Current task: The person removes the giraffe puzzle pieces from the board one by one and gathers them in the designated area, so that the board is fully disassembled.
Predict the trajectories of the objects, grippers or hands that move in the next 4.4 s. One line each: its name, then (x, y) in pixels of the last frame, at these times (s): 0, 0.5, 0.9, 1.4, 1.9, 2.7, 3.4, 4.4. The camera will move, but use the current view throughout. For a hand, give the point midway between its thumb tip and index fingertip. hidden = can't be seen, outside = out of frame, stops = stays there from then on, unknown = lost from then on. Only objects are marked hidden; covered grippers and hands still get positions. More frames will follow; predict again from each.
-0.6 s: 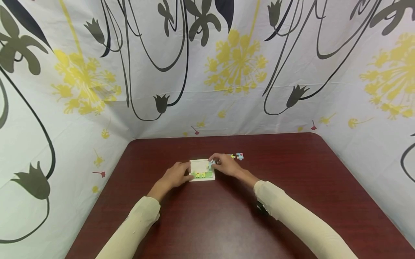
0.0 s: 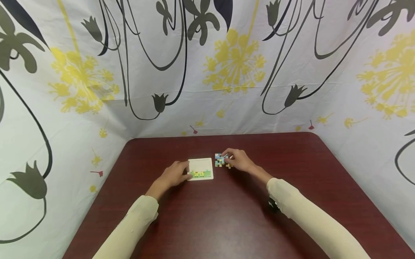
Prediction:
light blue puzzle piece: (224, 158) (235, 160) (238, 163) stops
right hand: (227, 158) (237, 159) (241, 161) (242, 162) (234, 161) (210, 166) (198, 170) (197, 173)

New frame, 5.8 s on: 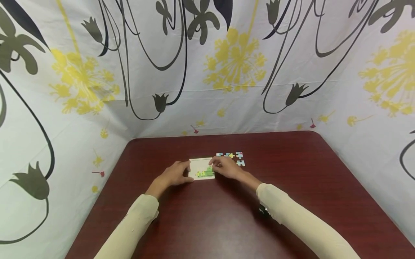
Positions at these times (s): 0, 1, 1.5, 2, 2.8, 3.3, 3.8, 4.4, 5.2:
green corner puzzle piece with yellow tab: (210, 169) (220, 173) hidden hidden hidden hidden (220, 173) stops
yellow and green puzzle piece: (201, 174) (201, 174) (201, 174) (201, 174) (201, 173) (201, 172) (211, 170) (226, 169) (230, 172)
right hand: (214, 166) (223, 167) (214, 170) (206, 173) (206, 174) (207, 171) (218, 167) (233, 165) (237, 169)

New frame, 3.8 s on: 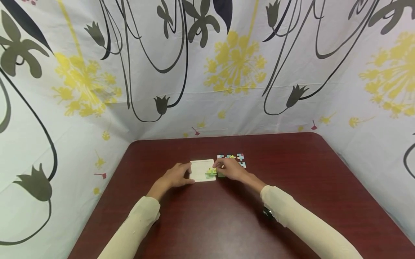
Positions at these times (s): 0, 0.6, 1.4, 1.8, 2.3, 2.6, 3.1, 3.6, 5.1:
yellow and green puzzle piece: (212, 171) (227, 170) (231, 173) (231, 174) hidden hidden hidden hidden (231, 174)
green corner puzzle piece: (209, 176) (209, 176) (209, 176) (209, 176) (209, 176) (209, 176) (209, 176) (208, 174) (236, 170)
right hand: (218, 169) (234, 167) (238, 171) (236, 170) (227, 170) (219, 172) (211, 174) (211, 175) (239, 168)

